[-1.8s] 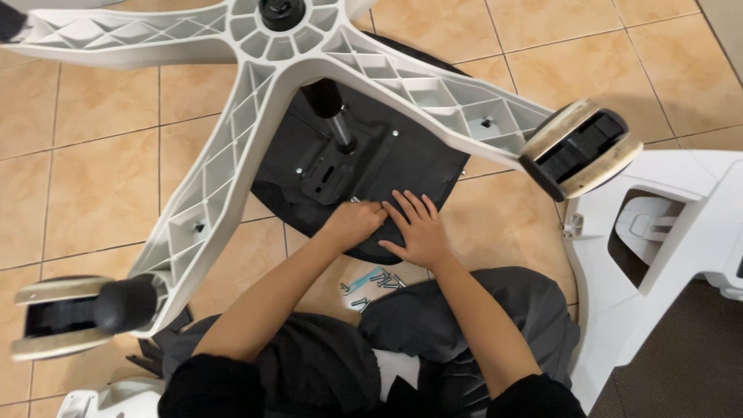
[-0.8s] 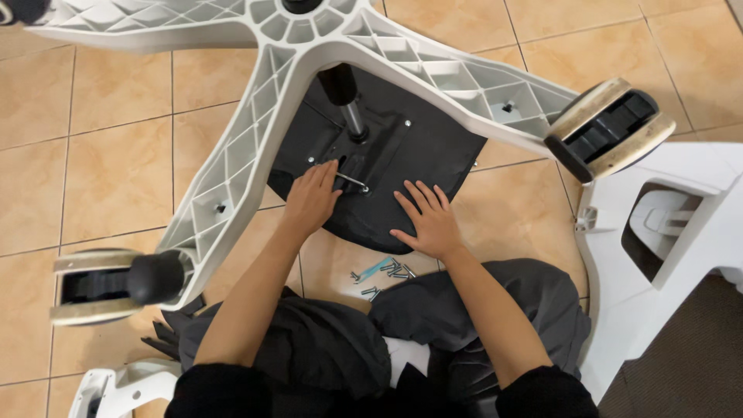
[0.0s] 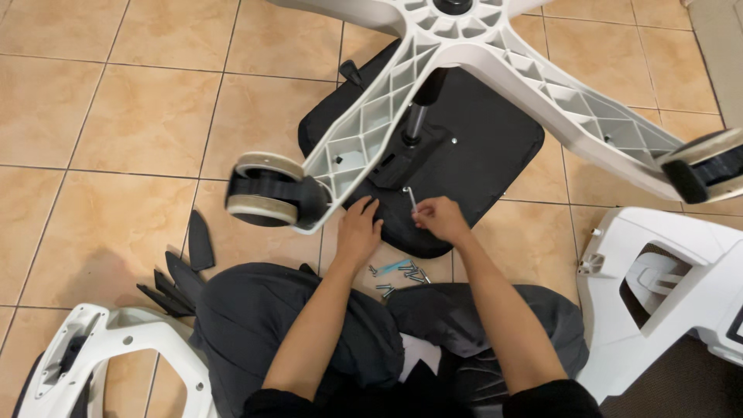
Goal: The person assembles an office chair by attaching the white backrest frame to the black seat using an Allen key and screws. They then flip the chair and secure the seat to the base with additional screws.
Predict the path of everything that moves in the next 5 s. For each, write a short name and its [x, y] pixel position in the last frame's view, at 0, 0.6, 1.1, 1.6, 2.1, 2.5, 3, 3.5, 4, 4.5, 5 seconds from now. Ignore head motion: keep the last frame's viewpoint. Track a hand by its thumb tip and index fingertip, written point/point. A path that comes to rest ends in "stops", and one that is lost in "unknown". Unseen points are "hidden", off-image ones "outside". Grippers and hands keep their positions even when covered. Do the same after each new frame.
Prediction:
silver Allen key: [412, 200] [409, 201] [407, 203] [418, 192] [406, 193] [395, 195] [394, 197] [416, 180] [411, 180] stops
left hand: [381, 225]/[377, 204] [373, 221]/[375, 209] [362, 220]/[366, 205] stops
right hand: [419, 215]/[419, 210] [401, 166]/[406, 162] [403, 227]/[403, 220] [434, 197]/[435, 194] [378, 158]/[382, 158] [372, 218]/[376, 214] [384, 208]/[396, 200] [433, 178]/[435, 176] [367, 179]/[370, 184] [408, 175]/[417, 192] [410, 173]/[421, 180]

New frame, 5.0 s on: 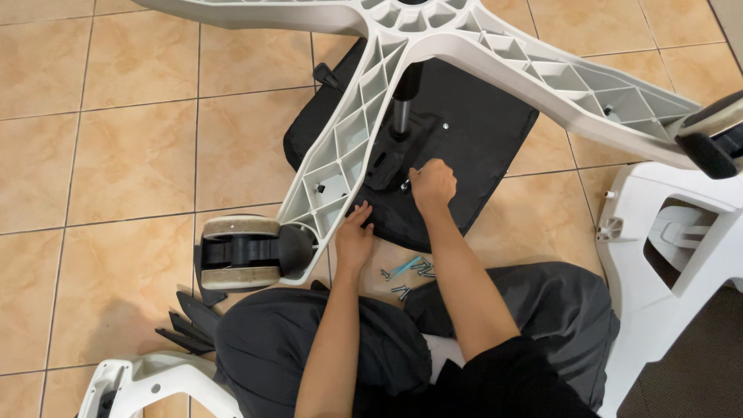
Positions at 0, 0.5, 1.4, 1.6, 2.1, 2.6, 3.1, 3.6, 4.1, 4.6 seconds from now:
silver Allen key: [409, 180] [398, 187] hidden hidden [415, 163] [407, 163] [425, 226] [462, 206] hidden hidden
silver screw: [404, 187] [404, 186] hidden hidden [406, 186] [412, 218] [418, 249] [401, 252] hidden hidden
left hand: [371, 226]/[371, 206] [366, 227]/[370, 207] [365, 226]/[370, 206] [366, 225]/[372, 205] [367, 226]/[372, 206] [372, 222]/[375, 206] [413, 249]/[410, 242] [404, 255]/[397, 246] [420, 225]/[358, 221] [403, 230]/[340, 196]
right hand: [411, 171]/[424, 176] [370, 209]/[370, 203] [368, 171]/[377, 177] [382, 206]/[393, 206] [402, 174]/[421, 178] [409, 186]/[411, 184] [423, 241]/[420, 240] [453, 216]/[446, 224] [514, 120]/[510, 129] [539, 149]/[532, 157]

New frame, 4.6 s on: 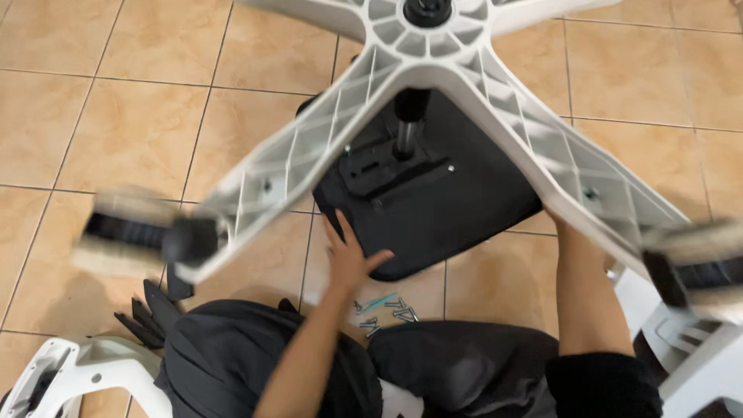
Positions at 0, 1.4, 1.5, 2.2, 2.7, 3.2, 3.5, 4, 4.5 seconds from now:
silver Allen key: hidden [381, 246] [387, 240] [398, 200] [402, 197] [406, 194] [409, 199] [407, 197] [404, 204]
black chair seat with white wheeled base: [403, 157] [373, 157] stops
silver screw: [450, 168] [450, 168] [450, 168] [450, 168] [450, 168] [450, 168] [450, 168] [391, 206] hidden
left hand: [392, 254]/[334, 210] [380, 261]/[376, 257] [386, 262]/[379, 254] [379, 253]/[376, 248] [379, 252]/[378, 248] [386, 246]/[380, 239] [390, 203]/[392, 189] [390, 198]/[397, 189] [397, 205]/[401, 197]
right hand: [545, 190]/[537, 198] [389, 250]/[392, 251] [385, 248]/[385, 248] [403, 208]/[408, 204] [410, 202]/[413, 200] [412, 199]/[417, 203] [417, 203]/[421, 199] [408, 204]/[411, 202] [404, 209]/[408, 210]

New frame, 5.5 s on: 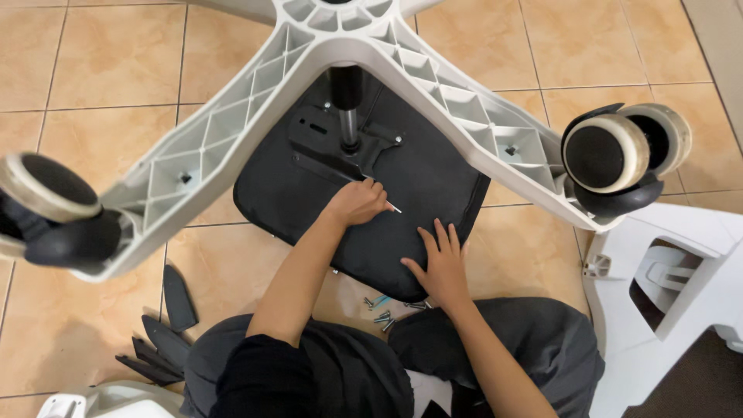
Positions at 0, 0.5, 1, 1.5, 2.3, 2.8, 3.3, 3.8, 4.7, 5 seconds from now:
silver Allen key: [391, 206] [408, 173] [368, 184] [383, 199] [368, 213] [376, 210] [383, 207] [374, 189] [384, 166] [365, 197]
black chair seat with white wheeled base: [351, 149] [366, 152] stops
left hand: [391, 208]/[373, 199] [405, 175]/[392, 184] [355, 179]/[355, 171] [395, 225]/[396, 223] [360, 237]/[355, 229] [385, 184]/[377, 177] [379, 235]/[379, 222] [373, 181]/[367, 176] [388, 191]/[383, 184] [359, 209]/[349, 205]
right hand: [404, 258]/[421, 229] [413, 211]/[418, 218] [404, 211]/[409, 218] [411, 207]/[414, 212] [422, 206]/[425, 203] [425, 205]/[428, 200] [422, 203]/[424, 197] [412, 204]/[413, 202] [413, 239]/[417, 212] [413, 239]/[417, 212]

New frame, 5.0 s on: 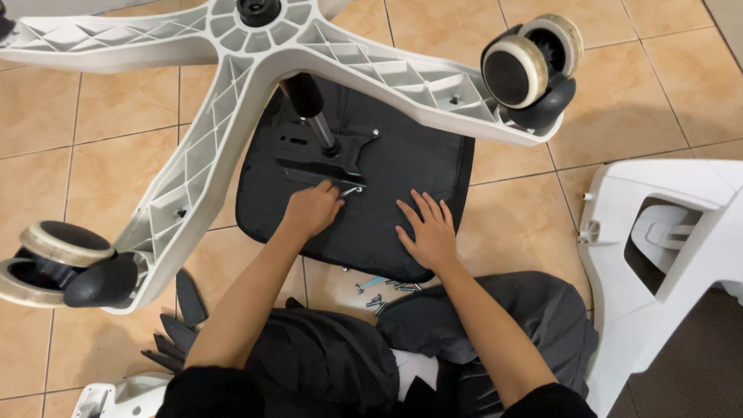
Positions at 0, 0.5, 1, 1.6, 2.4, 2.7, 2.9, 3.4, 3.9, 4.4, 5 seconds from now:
silver Allen key: [349, 192] [369, 161] [354, 204] [346, 185] [351, 181] [366, 204] [384, 187] [351, 198] [374, 162] [371, 202] [385, 221]
silver screw: [359, 189] [358, 189] [358, 190] [360, 189] [363, 187] [363, 188] [363, 187] [363, 186] [364, 186] [364, 186] [378, 199]
left hand: [343, 205]/[335, 201] [381, 187]/[372, 175] [353, 222]/[350, 215] [326, 187]/[328, 179] [331, 184]/[334, 173] [350, 232]/[362, 218] [375, 213]/[390, 191] [338, 220]/[338, 206] [362, 189]/[368, 174] [366, 217]/[356, 211] [367, 184]/[366, 183]

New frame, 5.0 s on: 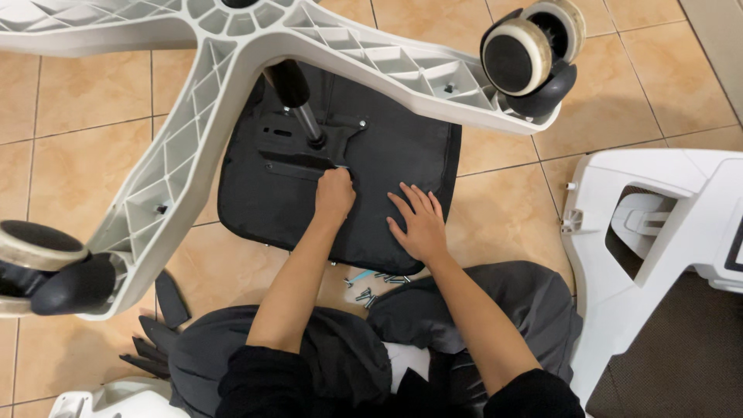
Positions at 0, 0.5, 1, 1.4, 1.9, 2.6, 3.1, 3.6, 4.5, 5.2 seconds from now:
silver Allen key: [367, 219] [380, 235] [375, 275] [447, 179] [432, 198] [412, 224] [449, 194] [419, 181] [409, 257] [352, 184]
black chair seat with white wheeled base: [317, 142] [317, 142] [317, 142] [311, 140] [324, 153] [309, 124] [319, 127] [306, 125] [317, 182] [331, 141]
silver screw: [359, 197] [371, 208] [365, 261] hidden hidden hidden hidden hidden hidden hidden
left hand: [346, 183]/[345, 183] [372, 208]/[368, 210] [368, 259]/[362, 265] [365, 259]/[330, 253] [393, 237]/[332, 272] [288, 214]/[236, 206] [357, 255]/[315, 240] [301, 246]/[240, 254] [150, 265]/[54, 244] [345, 273]/[324, 244]
right hand: [390, 220]/[391, 195] [391, 224]/[392, 208] [387, 278]/[388, 276] [446, 181]/[451, 194] [451, 95]/[453, 101] [429, 229]/[428, 228] [432, 191]/[447, 197] [396, 184]/[405, 197] [413, 265]/[411, 257] [358, 185]/[359, 184]

